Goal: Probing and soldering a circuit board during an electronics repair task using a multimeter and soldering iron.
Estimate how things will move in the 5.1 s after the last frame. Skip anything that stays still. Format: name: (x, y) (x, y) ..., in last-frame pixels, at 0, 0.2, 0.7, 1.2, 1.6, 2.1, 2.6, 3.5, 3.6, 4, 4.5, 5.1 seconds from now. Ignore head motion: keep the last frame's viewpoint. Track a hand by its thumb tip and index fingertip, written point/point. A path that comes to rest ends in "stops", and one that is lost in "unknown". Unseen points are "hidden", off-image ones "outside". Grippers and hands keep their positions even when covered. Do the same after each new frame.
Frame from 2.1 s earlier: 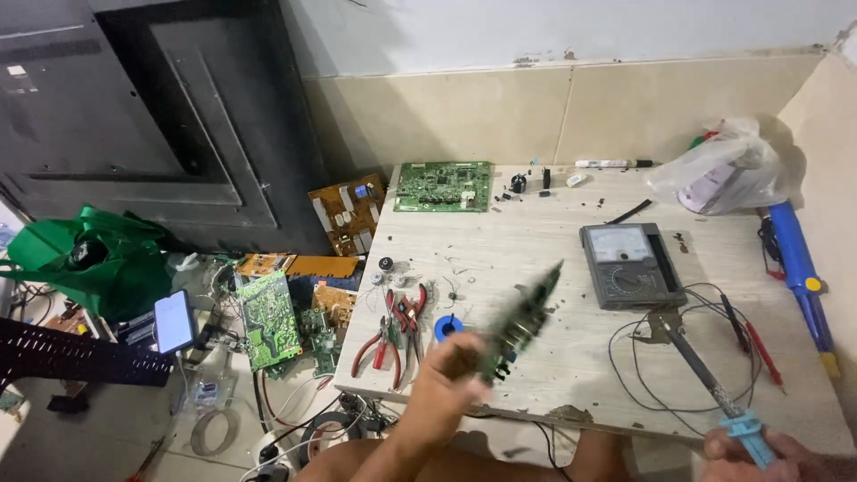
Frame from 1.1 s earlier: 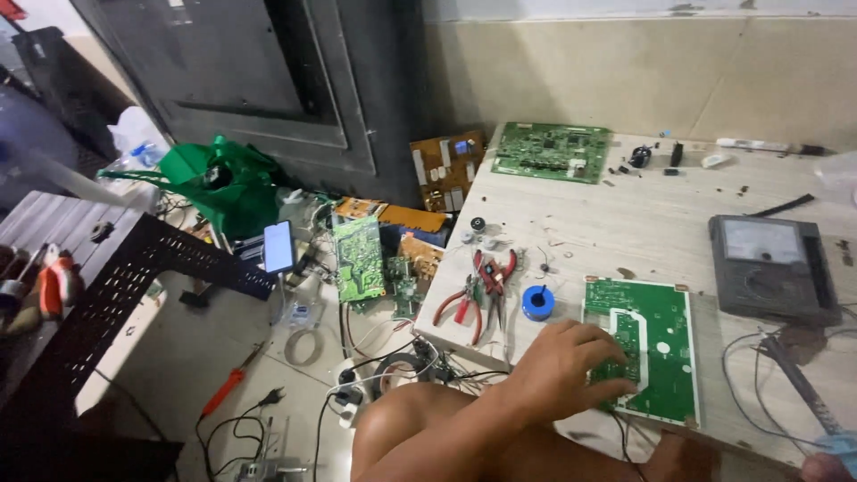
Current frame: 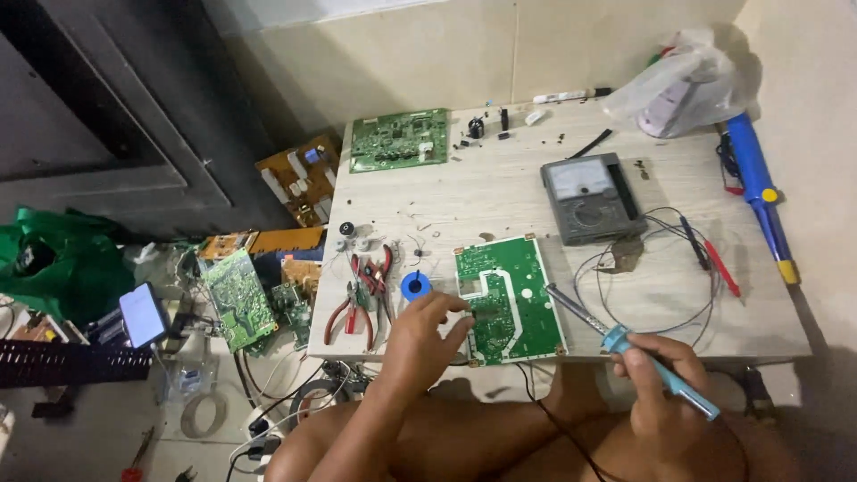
light blue soldering iron: (627, 348) (600, 362) (586, 366) (580, 367) (575, 367) (577, 366) (574, 356) (572, 356) (572, 355) (571, 356) (566, 355) (591, 353)
left hand: (466, 322)/(463, 308) (483, 359)/(470, 335) (480, 370)/(461, 332) (480, 371)/(459, 337) (482, 371)/(460, 339) (483, 372)/(460, 337) (481, 371)/(459, 339) (482, 372)/(460, 339) (482, 371)/(459, 339) (482, 370)/(460, 338) (481, 370)/(459, 336) (486, 356)/(470, 347)
right hand: (634, 356)/(634, 341) (603, 370)/(605, 354) (598, 377)/(601, 364) (594, 380)/(594, 357) (589, 379)/(588, 360) (589, 377)/(590, 362) (581, 366)/(587, 351) (579, 366)/(585, 351) (578, 366)/(584, 352) (577, 364)/(583, 350) (570, 366)/(577, 350) (608, 373)/(610, 352)

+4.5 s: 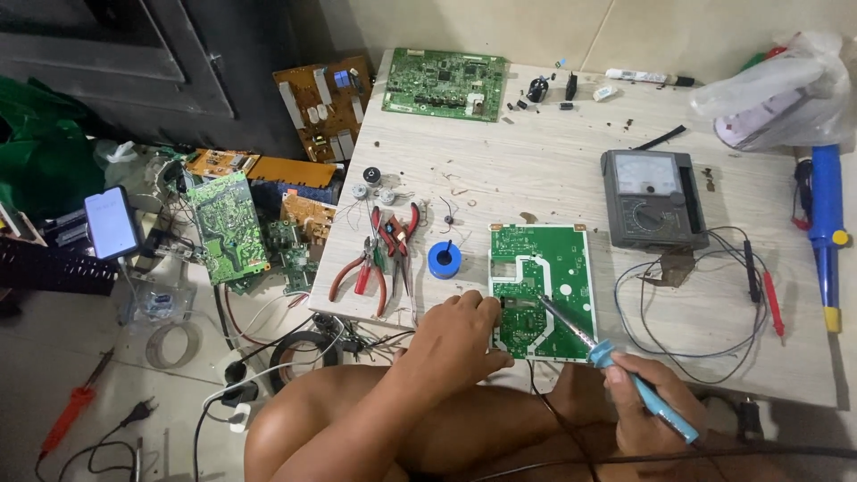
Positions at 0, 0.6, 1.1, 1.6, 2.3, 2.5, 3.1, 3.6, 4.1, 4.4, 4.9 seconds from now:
green circuit board with white stripe: (541, 293) (541, 300) (554, 286) (554, 286) (554, 286) (554, 286) (554, 286) (554, 286) (550, 277) (534, 272) (554, 274)
light blue soldering iron: (612, 363) (629, 361) (526, 268) outside (359, 91) (375, 105) (373, 94) stops
black multimeter probe: (751, 272) (751, 272) (751, 272) (751, 272) (751, 272) (751, 272) (751, 272) (751, 272) (768, 246) (721, 266) (745, 269)
left hand: (507, 358)/(489, 318) (519, 346)/(503, 333) (532, 320)/(533, 321) outside (373, 118)/(361, 125) (364, 143)/(361, 143) (499, 311)/(503, 303) (550, 338)/(548, 320) (514, 333)/(539, 292) (509, 292)/(521, 287) (514, 322)/(547, 286)
right hand: (610, 374)/(619, 358) (640, 384)/(646, 363) (538, 356)/(575, 301) (638, 358)/(645, 327) (587, 318)/(590, 301) (595, 320)/(601, 299) (740, 333)/(739, 320) (719, 376)/(713, 356) (798, 279)/(803, 267) (752, 281)/(776, 280) (752, 266)/(760, 264)

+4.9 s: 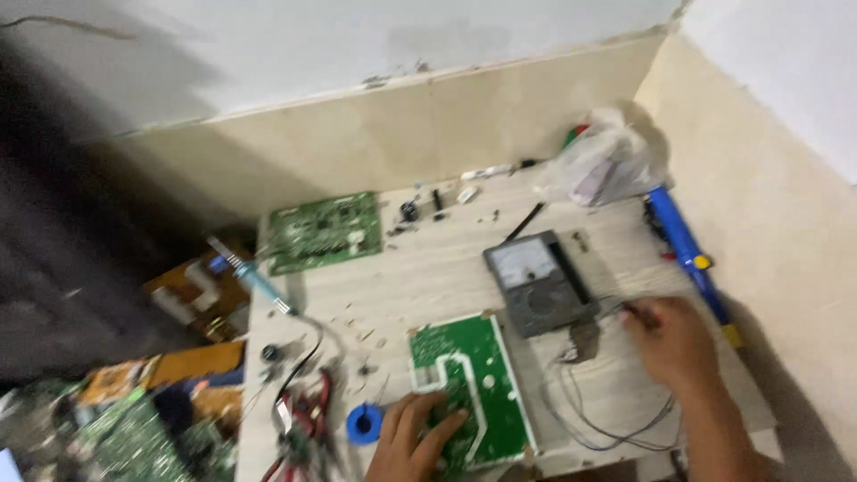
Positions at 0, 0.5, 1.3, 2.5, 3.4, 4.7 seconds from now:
red multimeter probe: hidden (670, 385) hidden (503, 411) (497, 416) (524, 388)
black multimeter probe: (635, 313) hidden hidden (422, 415) (423, 412) (427, 427)
left hand: (447, 459)/(462, 412) (432, 479)/(407, 444) (426, 440)/(423, 423) (440, 405)/(435, 391) (438, 406)/(439, 394) (430, 442)/(432, 429)
right hand: (628, 322)/(635, 316) (633, 380)/(637, 369) (577, 431)/(576, 428) (483, 408)/(484, 403) (480, 411)/(475, 407) (508, 394)/(505, 390)

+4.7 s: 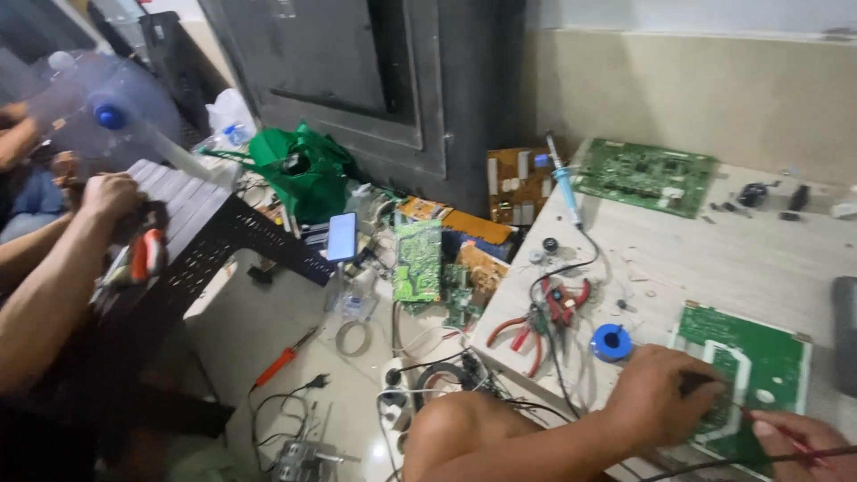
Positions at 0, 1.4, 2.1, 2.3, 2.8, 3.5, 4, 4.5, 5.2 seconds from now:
black multimeter probe: (696, 384) (685, 377) (684, 380) (685, 381) (684, 381) (678, 373) stops
right hand: (763, 433)/(758, 427) (779, 430)/(778, 413) (778, 427)/(780, 413) (778, 428)/(779, 412) (773, 428)/(774, 412) stops

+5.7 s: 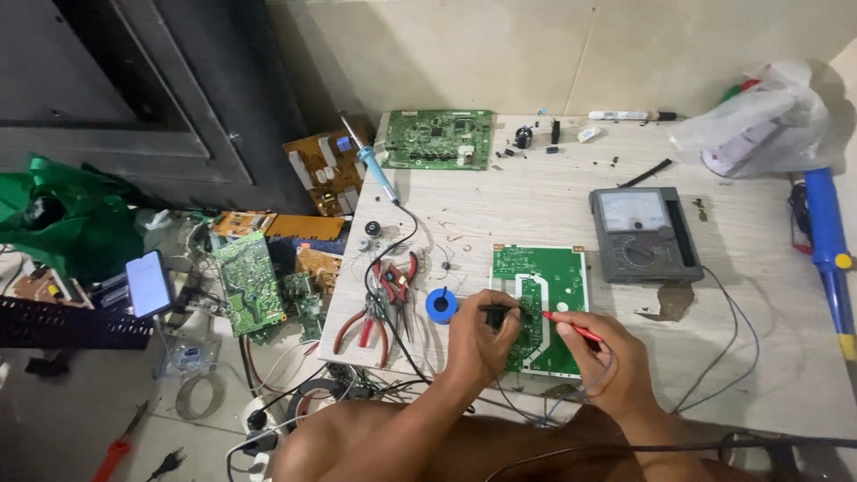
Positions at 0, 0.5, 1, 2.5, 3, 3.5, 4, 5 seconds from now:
green circuit board with white stripe: (540, 311) (550, 325) (554, 326) hidden (574, 335) stops
red multimeter probe: (576, 328) (631, 305) (629, 295) hidden hidden (671, 335) (617, 369) (608, 346)
black multimeter probe: (495, 313) (489, 320) (490, 325) hidden hidden (472, 358) (493, 339) (495, 330)
left hand: (512, 316)/(513, 312) (515, 326)/(513, 318) (516, 335)/(513, 327) unknown
right hand: (562, 335)/(559, 319) (611, 312)/(612, 288) (602, 330)/(623, 269) unknown

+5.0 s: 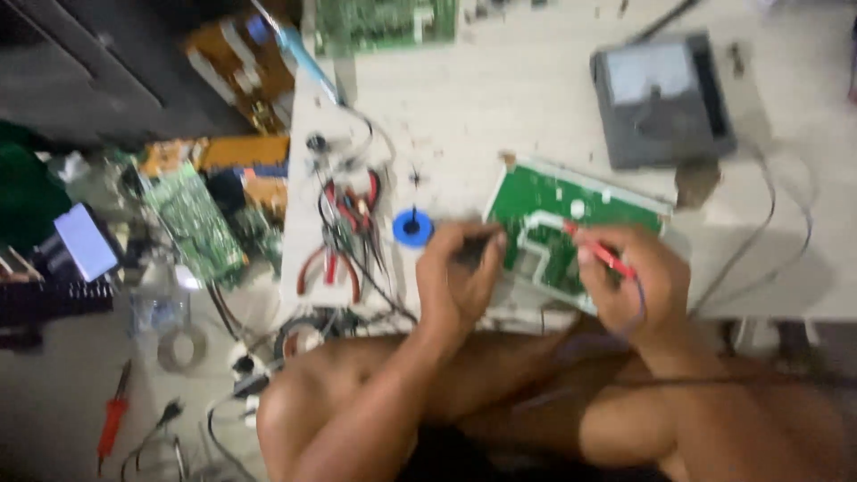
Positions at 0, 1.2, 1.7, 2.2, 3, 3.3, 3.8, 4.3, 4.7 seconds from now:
red multimeter probe: (603, 253) (572, 271) (576, 274) (580, 279) (562, 284) stops
black multimeter probe: (470, 249) (479, 259) (479, 258) (477, 261) (463, 266) stops
left hand: (500, 240)/(494, 233) (504, 247)/(500, 241) (508, 252)/(504, 245) (505, 250)/(499, 246) (490, 273)/(491, 266) (496, 272)/(496, 267) (496, 267)/(494, 260) stops
right hand: (580, 246)/(586, 239) (555, 265)/(552, 255) (556, 267)/(553, 256) (563, 274)/(555, 259) (549, 297)/(542, 274) stops

